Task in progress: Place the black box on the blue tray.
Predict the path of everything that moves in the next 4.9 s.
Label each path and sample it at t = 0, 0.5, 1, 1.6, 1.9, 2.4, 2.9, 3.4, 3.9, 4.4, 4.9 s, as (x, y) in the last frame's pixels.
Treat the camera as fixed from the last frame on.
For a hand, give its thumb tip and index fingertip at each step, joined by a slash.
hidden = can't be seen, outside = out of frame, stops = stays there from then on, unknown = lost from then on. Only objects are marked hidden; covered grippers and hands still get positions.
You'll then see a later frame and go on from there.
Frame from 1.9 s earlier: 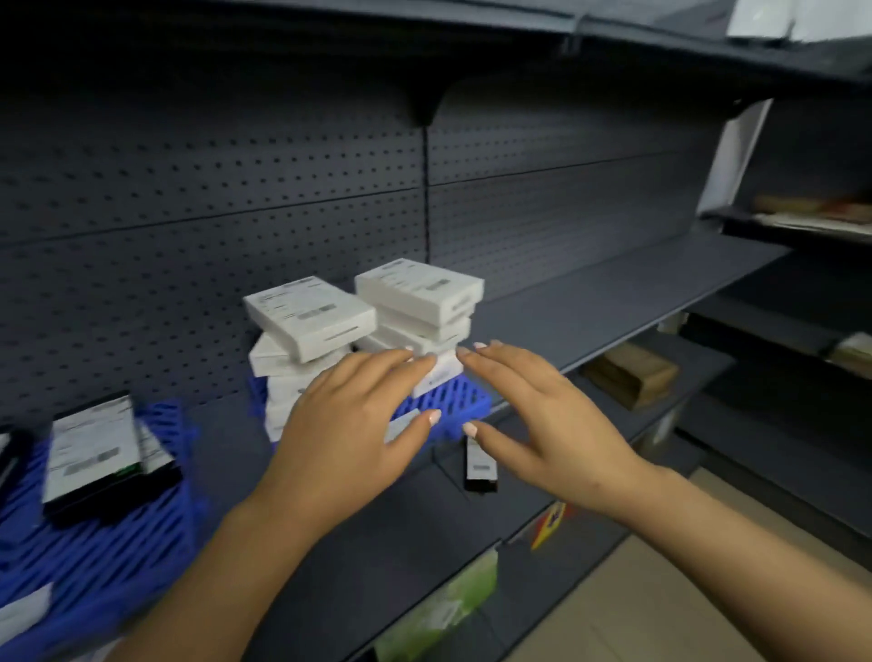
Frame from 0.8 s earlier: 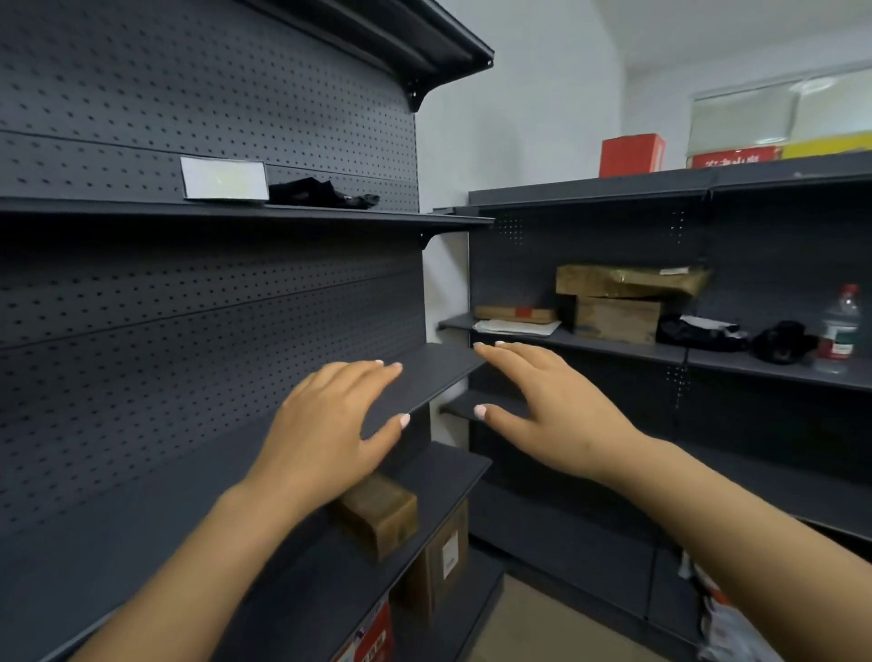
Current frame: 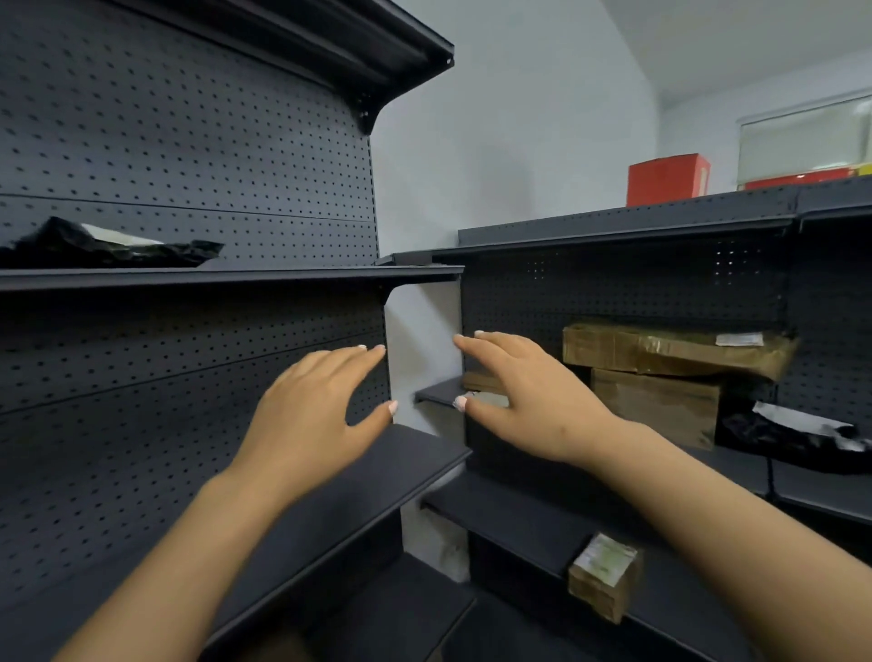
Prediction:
black box with white label and green corner: (410, 258) (410, 258) (410, 258) (409, 257) (411, 257) (400, 288) (302, 313) (76, 324) outside outside outside
left hand: (394, 404)/(381, 348) (430, 341)/(412, 312) (422, 300)/(408, 275) (419, 273)/(400, 255) (418, 274)/(405, 253) (412, 321)/(407, 287) (322, 366)/(262, 316) outside outside outside outside
right hand: (456, 395)/(453, 330) (481, 345)/(471, 305) (450, 308)/(444, 274) (424, 274)/(415, 252) (441, 272)/(431, 252) (415, 337)/(408, 286) (338, 370)/(325, 305) (138, 408)/(71, 318) (57, 363)/outside (38, 340)/outside outside

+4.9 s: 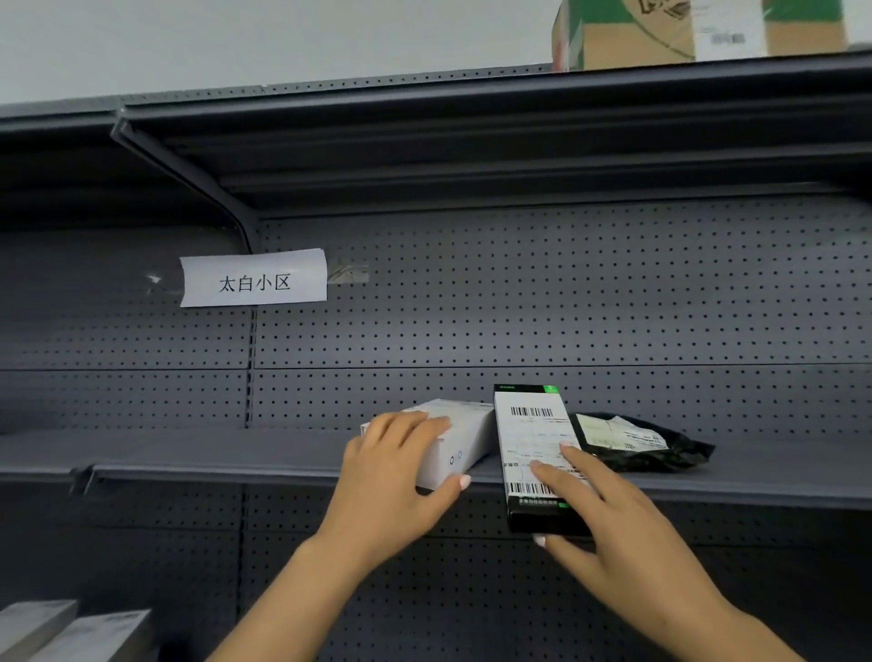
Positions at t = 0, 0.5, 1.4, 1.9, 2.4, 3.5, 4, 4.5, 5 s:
black box with white label and green corner: (538, 455) (542, 521) outside outside outside outside outside outside outside
white box with red-striped label: (441, 438) (373, 500) outside outside outside outside outside outside outside
left hand: (467, 474)/(451, 417) (402, 601)/(379, 526) outside outside outside outside outside outside outside
right hand: (540, 552)/(532, 467) outside/(563, 563) outside outside outside outside outside outside outside

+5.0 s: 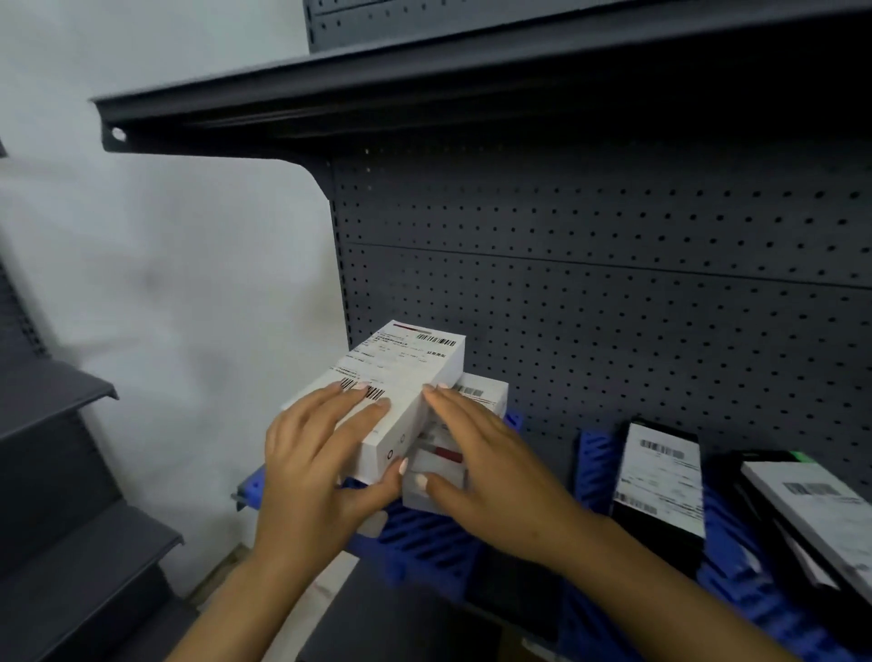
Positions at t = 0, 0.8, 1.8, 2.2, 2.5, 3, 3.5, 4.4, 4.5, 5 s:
white box with red-striped label: (387, 390) (274, 353) outside stops
left hand: (407, 460)/(383, 396) (337, 420)/(326, 375) (669, 561)/(668, 470) unknown
right hand: (413, 472)/(422, 376) (332, 434)/(340, 365) (757, 660)/(777, 513) unknown

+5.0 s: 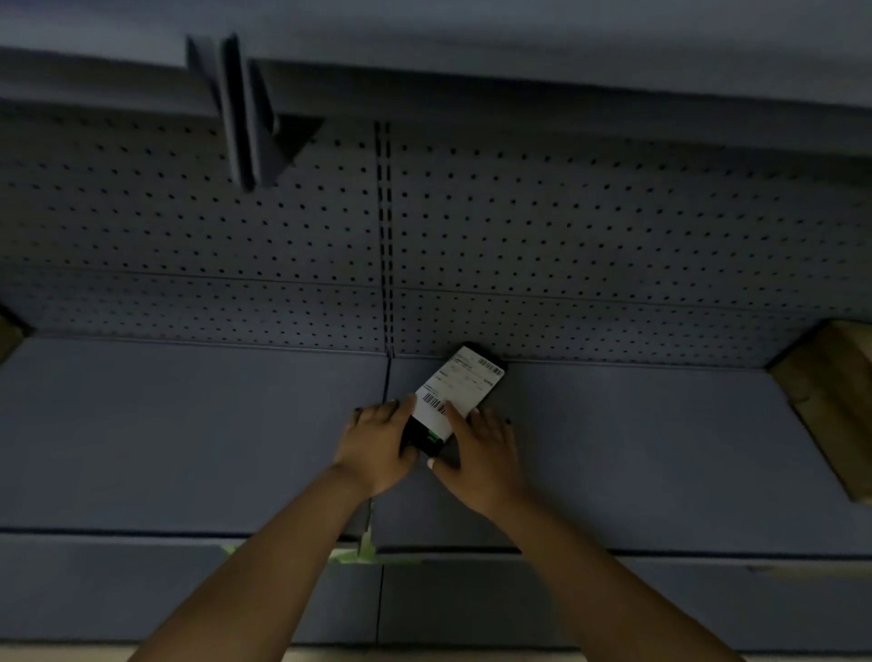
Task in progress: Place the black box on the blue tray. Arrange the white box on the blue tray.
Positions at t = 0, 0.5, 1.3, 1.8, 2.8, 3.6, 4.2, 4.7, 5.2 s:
black box with white label: (454, 394) (459, 431) hidden hidden hidden hidden outside outside outside
left hand: (416, 444)/(409, 391) (437, 519)/(432, 469) unknown
right hand: (431, 453)/(451, 396) (457, 512)/(464, 446) unknown

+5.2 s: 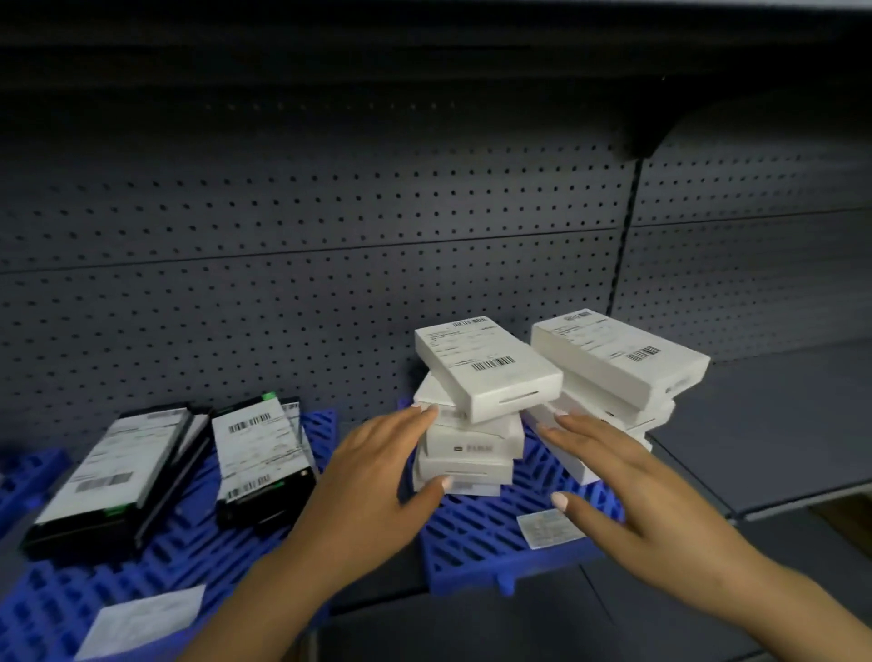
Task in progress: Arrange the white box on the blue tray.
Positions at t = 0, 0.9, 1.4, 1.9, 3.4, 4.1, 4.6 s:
stack of white boxes: (474, 403) (470, 402) (462, 396) (459, 394) (443, 382) stops
left hand: (452, 472)/(436, 391) (461, 476)/(433, 435) (449, 466)/(422, 436) (446, 467)/(422, 430) (431, 442)/(426, 426) (432, 420)/(418, 393) (432, 423)/(405, 392)
right hand: (549, 497)/(530, 426) (491, 474)/(504, 398) (489, 457)/(500, 378) (492, 459)/(495, 375) (476, 436)/(470, 427) (477, 414)/(477, 365) (479, 437)/(487, 381)

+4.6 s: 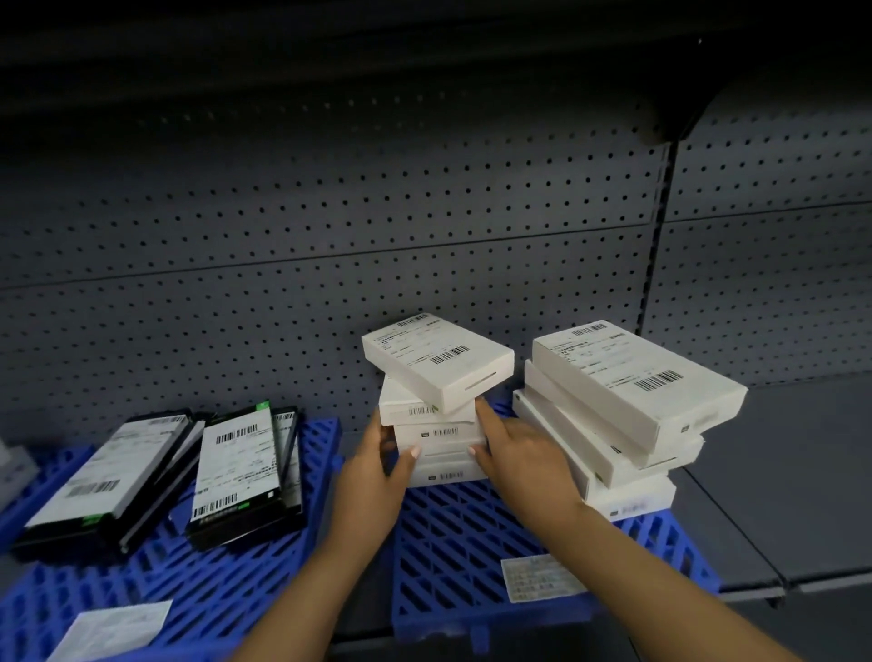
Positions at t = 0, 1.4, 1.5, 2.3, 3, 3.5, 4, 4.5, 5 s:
left hand: (417, 445)/(393, 409) (414, 398)/(405, 352) (415, 397)/(408, 354) (414, 395)/(411, 363) (424, 415)/(407, 356) (423, 420)/(400, 354) (431, 424)/(395, 350) (427, 422)/(402, 357) (425, 422)/(403, 358)
right hand: (472, 463)/(483, 400) (468, 423)/(449, 364) (472, 418)/(453, 359) (461, 399)/(453, 353) (462, 399)/(471, 331) (454, 417)/(462, 344) (459, 418)/(461, 346) (465, 415)/(462, 344) (458, 410)/(459, 345)

